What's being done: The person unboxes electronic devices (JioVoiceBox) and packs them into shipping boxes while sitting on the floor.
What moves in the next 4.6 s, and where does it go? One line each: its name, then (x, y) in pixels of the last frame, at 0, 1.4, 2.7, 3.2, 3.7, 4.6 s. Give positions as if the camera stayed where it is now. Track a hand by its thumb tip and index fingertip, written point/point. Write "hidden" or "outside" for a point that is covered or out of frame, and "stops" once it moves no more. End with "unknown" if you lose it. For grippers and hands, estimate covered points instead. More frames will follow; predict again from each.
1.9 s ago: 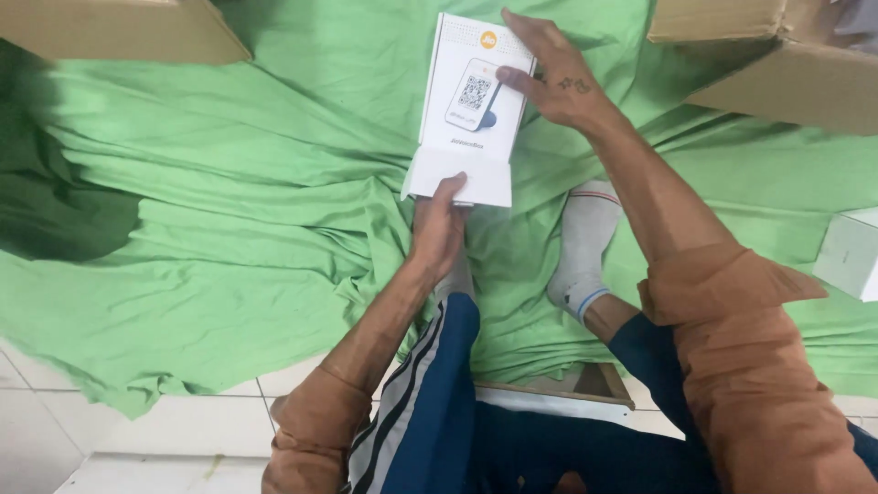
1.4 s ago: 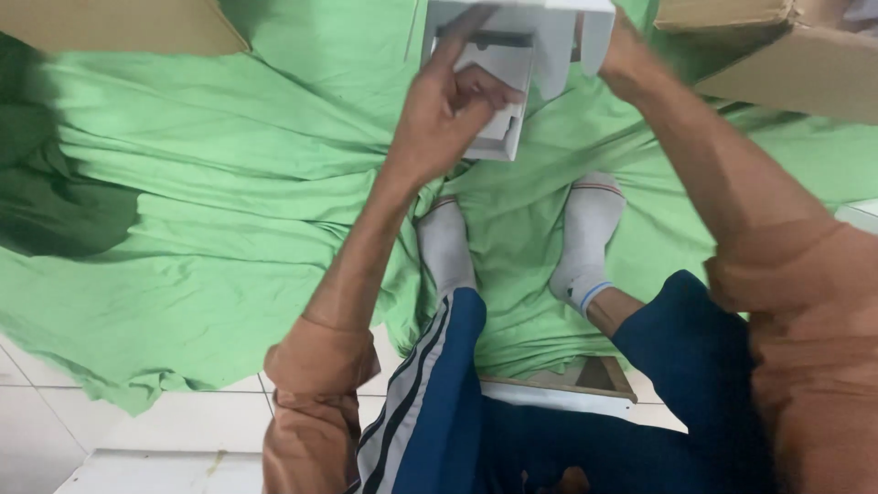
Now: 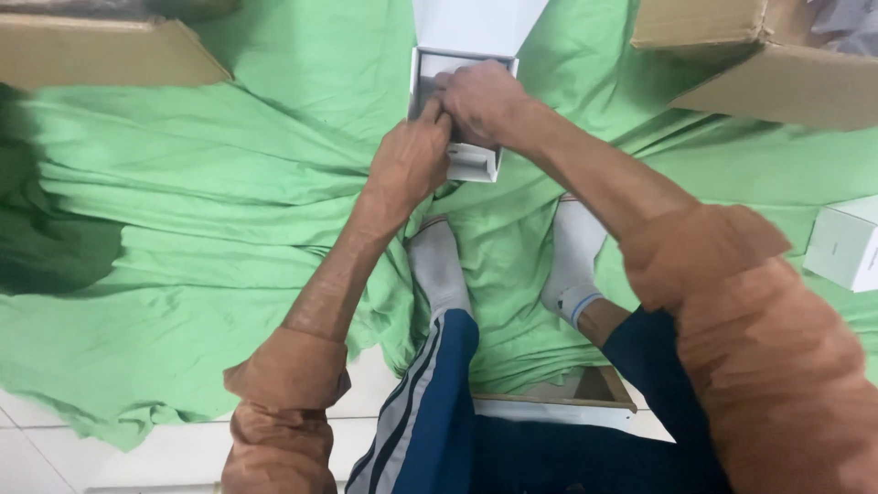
white JioVoiceBox carton: (460, 110) (482, 98) (487, 104) (503, 128) (510, 111) (502, 109)
left hand: (435, 148)/(440, 130) (485, 110)/(500, 44) (447, 41)/(435, 27) (453, 137)/(432, 107) (453, 111)/(436, 76) (429, 133)/(426, 94)
right hand: (454, 116)/(451, 103) (674, 35)/(685, 22) unknown

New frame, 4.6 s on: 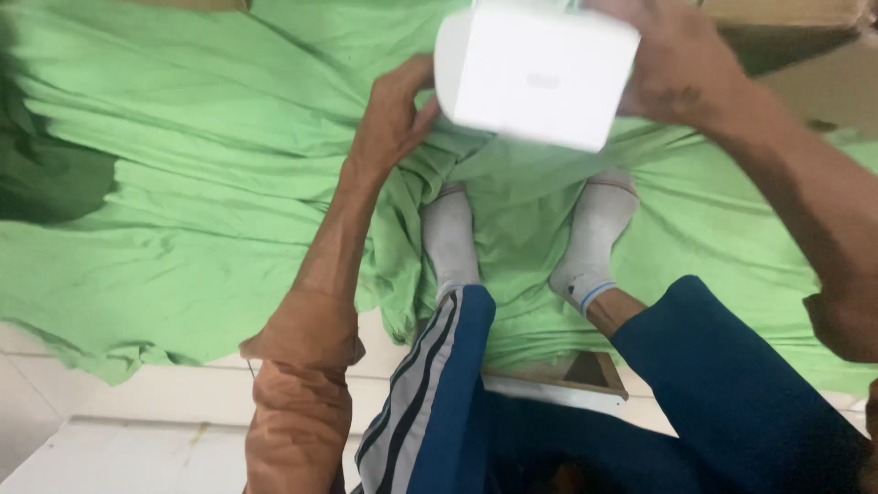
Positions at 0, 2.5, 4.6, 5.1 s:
white JioVoiceBox carton: (538, 71) hidden (504, 6) outside

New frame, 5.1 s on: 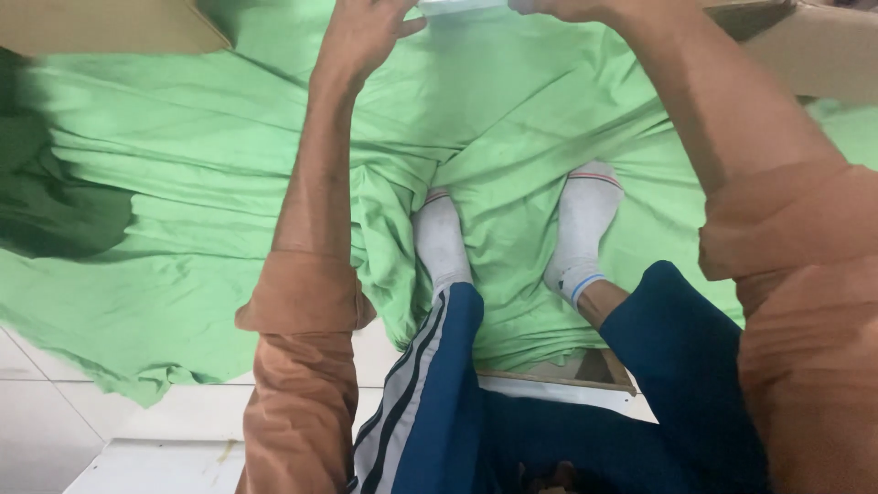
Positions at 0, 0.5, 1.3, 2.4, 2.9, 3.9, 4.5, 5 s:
white JioVoiceBox carton: (464, 4) outside (743, 201) outside (853, 261) hidden hidden hidden
white JioVoiceBox carton: hidden hidden hidden (285, 139) (285, 139) (115, 88) (450, 50) (519, 23)
left hand: outside outside (751, 162)/(709, 131) outside (738, 224)/(833, 184) (82, 108)/(112, 104) (415, 123)/(419, 103) (445, 89)/(450, 79)
right hand: (517, 12)/(547, 5) (512, 32)/(542, 6) (785, 239)/(799, 176) outside (803, 280)/(848, 278) (198, 122)/(212, 67) (493, 62)/outside (490, 69)/outside

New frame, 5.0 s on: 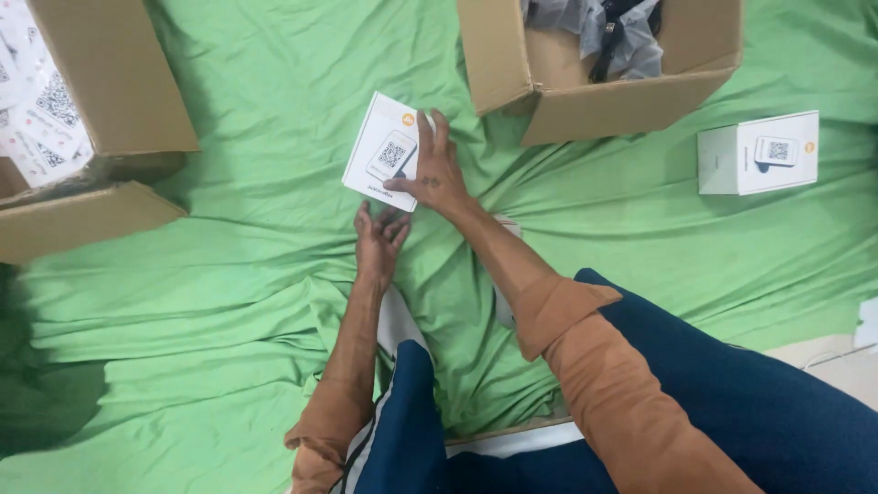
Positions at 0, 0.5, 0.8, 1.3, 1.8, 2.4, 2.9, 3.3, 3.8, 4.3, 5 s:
white JioVoiceBox carton: (388, 151) (375, 147) (393, 172) (401, 197) (396, 206) (386, 199) (374, 194) (375, 201) (359, 194) (368, 188) (379, 200)
black cable in a plastic bag: hidden hidden hidden hidden hidden hidden hidden hidden (373, 202) (387, 204) (484, 171)
left hand: (360, 209)/(368, 198) (377, 213)/(358, 198) (386, 237)/(387, 218) (412, 269)/(416, 255) (413, 267)/(425, 255) (406, 267)/(423, 256) (379, 214)/(373, 187) (387, 232)/(370, 174) (381, 223)/(376, 223) (385, 212)/(372, 192) (399, 202)/(377, 155)
right hand: (386, 186)/(425, 106) (401, 178)/(399, 114) (425, 191)/(413, 126) (429, 190)/(415, 143) (466, 253)/(440, 184) (436, 216)/(437, 177) (436, 231)/(434, 191) (422, 222)/(425, 179) (389, 187)/(385, 186) (392, 199)/(383, 186) (495, 203)/(491, 162)

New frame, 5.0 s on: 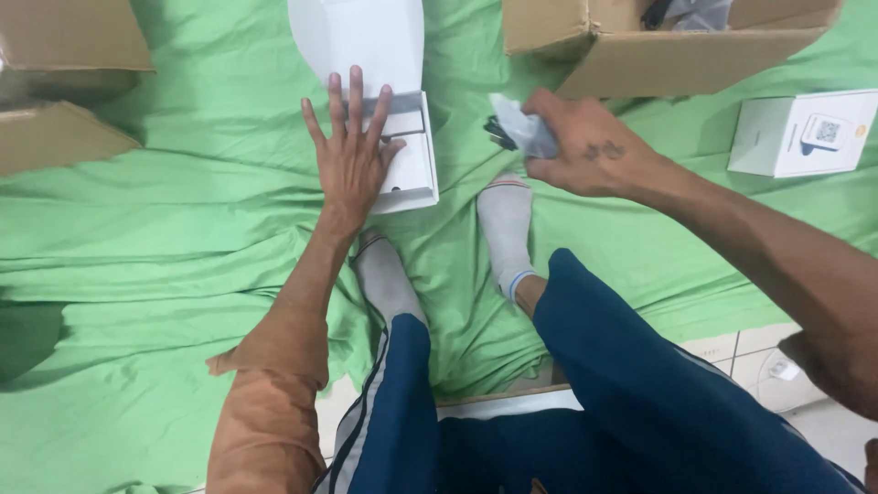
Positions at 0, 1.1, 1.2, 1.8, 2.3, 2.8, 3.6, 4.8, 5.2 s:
white JioVoiceBox carton: (391, 148) (406, 129) (394, 136) (406, 134) (414, 136) (411, 156) (405, 140) (400, 126) (400, 129)
left hand: (408, 147)/(388, 88) (307, 33)/(296, 20) (303, 29)/(302, 21) (367, 170)/(359, 125) (373, 167)/(355, 115) (374, 168)/(358, 121) (362, 174)/(358, 158) (354, 141)/(342, 101) (346, 128)/(340, 110)
right hand: (529, 169)/(530, 117) (462, 56)/(482, 20) (444, 42)/(453, 27) (459, 165)/(440, 80) (460, 186)/(444, 107) (464, 189)/(439, 133) (451, 202)/(415, 159) (461, 146)/(470, 118) (462, 138)/(465, 119)

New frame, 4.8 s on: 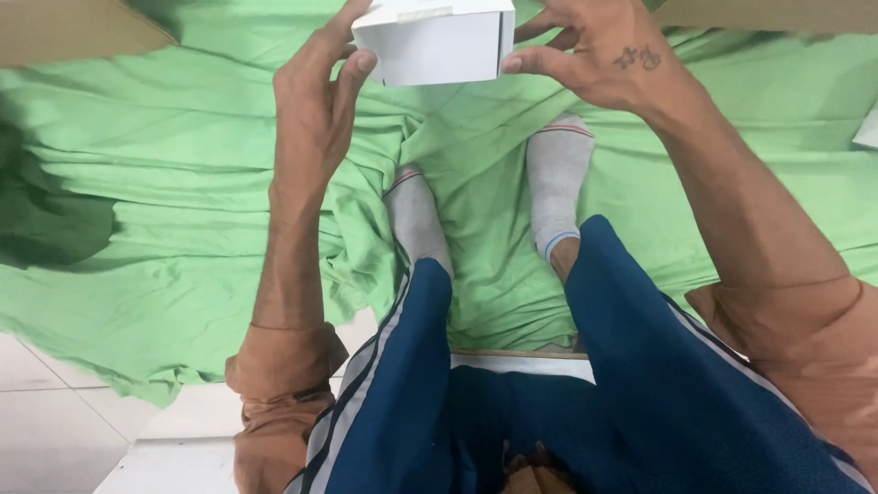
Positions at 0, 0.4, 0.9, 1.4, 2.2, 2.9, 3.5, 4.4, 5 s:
white JioVoiceBox carton: (436, 38) (433, 42) (430, 38) (646, 85) outside outside stops
left hand: (377, 50)/outside (368, 34)/(362, 10) (395, 67)/(385, 39) (556, 186)/(581, 37) (877, 114)/outside outside outside outside (479, 10)/(477, 5)
right hand: (509, 64)/(524, 28) (512, 54)/(518, 29) (482, 93)/(497, 18) (597, 170)/(675, 52) outside outside outside outside (553, 6)/outside

